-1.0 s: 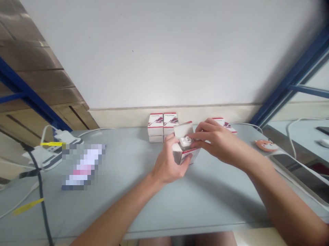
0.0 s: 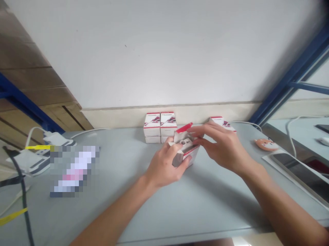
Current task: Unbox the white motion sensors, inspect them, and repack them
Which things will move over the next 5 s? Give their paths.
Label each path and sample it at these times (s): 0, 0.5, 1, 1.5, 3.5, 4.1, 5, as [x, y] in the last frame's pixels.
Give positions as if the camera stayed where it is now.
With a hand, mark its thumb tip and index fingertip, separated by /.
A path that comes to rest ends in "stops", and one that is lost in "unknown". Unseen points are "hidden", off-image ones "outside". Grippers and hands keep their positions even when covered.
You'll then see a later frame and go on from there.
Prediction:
red and white product box: [186, 150] [187, 150] [185, 150] [186, 151] [148, 117] [151, 116] [151, 115]
red and white product box: [223, 125] [223, 125] [223, 125] [223, 125] [223, 125] [223, 125] [206, 125]
left hand: [186, 159]/[184, 149] [189, 159]/[186, 152] [187, 158]/[183, 147] [186, 155]/[186, 131] [152, 132]/[150, 129] [146, 129]/[142, 122] [146, 130]/[139, 123]
right hand: [201, 137]/[188, 133] [207, 141]/[184, 125] [200, 140]/[185, 126] [197, 133]/[195, 125] [147, 126]/[138, 119] [161, 122]/[156, 112] [205, 131]/[206, 122]

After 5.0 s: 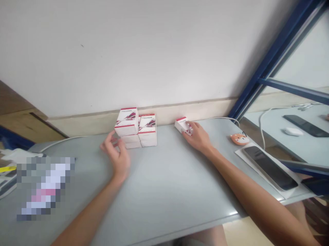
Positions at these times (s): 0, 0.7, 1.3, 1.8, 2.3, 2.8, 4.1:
red and white product box: [185, 127] [157, 148] [164, 153] [160, 152] [160, 154] [160, 153] [156, 157]
small white mounting bracket: hidden hidden hidden hidden hidden [158, 147] [173, 144]
left hand: [120, 139]/[113, 132] [160, 159]/[153, 144] [163, 163]/[152, 144] [163, 166]/[162, 160] [164, 164]/[159, 151] [163, 165]/[153, 140] [152, 164]/[160, 150]
right hand: [184, 131]/[186, 122] [166, 155]/[159, 140] [171, 147]/[170, 144] [171, 139]/[167, 148] [179, 147]/[164, 146] [184, 145]/[173, 148] [179, 141]/[174, 141]

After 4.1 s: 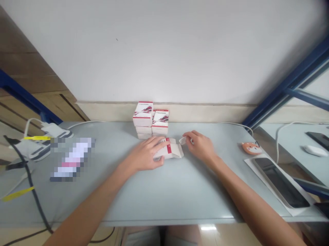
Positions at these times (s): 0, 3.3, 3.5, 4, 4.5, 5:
red and white product box: [166, 149] [155, 150] [162, 151] [154, 150] [153, 150] [152, 148]
left hand: [161, 155]/[170, 143] [176, 235]/[175, 234] [160, 168]/[166, 154] [142, 126]/[128, 114] [141, 122]/[139, 116] [139, 125]/[141, 119]
right hand: [188, 138]/[184, 138] [188, 139]/[182, 138] [177, 150]/[172, 150] [173, 154]/[168, 157] [172, 153]/[167, 155] [171, 147]/[162, 148]

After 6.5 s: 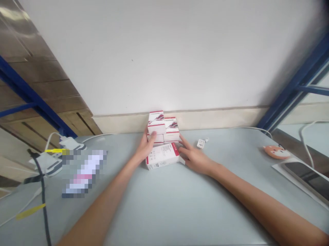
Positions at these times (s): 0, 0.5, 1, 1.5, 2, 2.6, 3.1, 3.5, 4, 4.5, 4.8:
red and white product box: [162, 155] [163, 156] [165, 154] [165, 154] [172, 151] [175, 150] [167, 151] stops
white motion sensor: hidden hidden hidden hidden hidden [188, 140] [205, 140] [190, 155] [192, 169] [194, 161] [199, 168]
clear plastic bag: hidden hidden hidden hidden hidden [190, 140] [207, 138] [191, 153] [192, 166] [198, 151] [209, 140]
left hand: [157, 132]/[155, 127] [152, 131]/[152, 128] [153, 136]/[153, 127] [176, 163]/[182, 148] [178, 158]/[182, 144] [177, 156]/[182, 139] [179, 162]/[186, 149] [189, 158]/[186, 153] [190, 161]/[191, 156] [187, 156]/[202, 161] [198, 169]/[203, 168]
right hand: [182, 157]/[178, 158] [184, 157]/[178, 157] [184, 157]/[177, 157] [184, 157]/[180, 159] [190, 153]/[188, 154] [200, 138]/[198, 140] [216, 127]/[217, 131] [204, 134]/[198, 139] [191, 141]/[195, 151] [202, 129]/[201, 137] [219, 117]/[217, 123]

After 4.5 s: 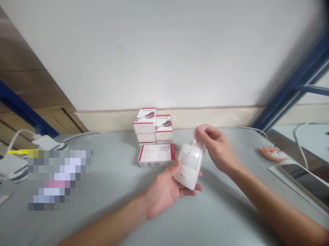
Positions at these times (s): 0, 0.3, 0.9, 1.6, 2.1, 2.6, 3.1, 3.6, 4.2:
white motion sensor: [188, 166] [193, 174] [188, 181] [186, 176] [185, 176] [185, 174] [187, 177] stops
clear plastic bag: [192, 154] [205, 142] [190, 133] stops
left hand: [180, 160]/[197, 166] [192, 175]/[198, 173] [184, 166]/[197, 175] [179, 162]/[197, 174] [178, 169]/[193, 171] [178, 164]/[192, 177] [182, 167]/[193, 182] [182, 168]/[195, 181] [182, 167]/[193, 179]
right hand: [198, 129]/[197, 139] [216, 117]/[213, 123] [209, 128]/[207, 125] [195, 148]/[199, 160] [192, 154]/[204, 164] [205, 135]/[219, 145] [222, 123]/[231, 135] [223, 124]/[237, 134] [221, 126]/[223, 132]

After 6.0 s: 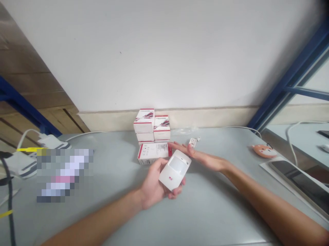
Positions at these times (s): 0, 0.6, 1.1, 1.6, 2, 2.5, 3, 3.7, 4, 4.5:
small white mounting bracket: [192, 142] [192, 142] [191, 142] [192, 141] [192, 144] [188, 147] stops
white motion sensor: [175, 170] [178, 171] [179, 172] [180, 170] [179, 168] [181, 169] [180, 171] [167, 153] stops
clear plastic bag: [186, 131] [186, 131] [186, 131] [186, 131] [186, 131] [186, 131] [190, 130] [195, 128] [191, 130] [189, 136]
left hand: [172, 160]/[185, 170] [173, 160]/[188, 171] [174, 161]/[188, 172] [174, 160]/[189, 170] [174, 158]/[188, 168] [174, 160]/[190, 169] [175, 161]/[189, 172] [160, 148]/[175, 149] stops
right hand: [186, 145]/[170, 144] [191, 141]/[190, 134] [189, 136]/[185, 136] [199, 134]/[195, 131] [191, 144]/[192, 142] [192, 142]/[190, 139] [206, 128]/[202, 131] [210, 125]/[212, 116] [209, 127]/[209, 120] [204, 133]/[205, 128]

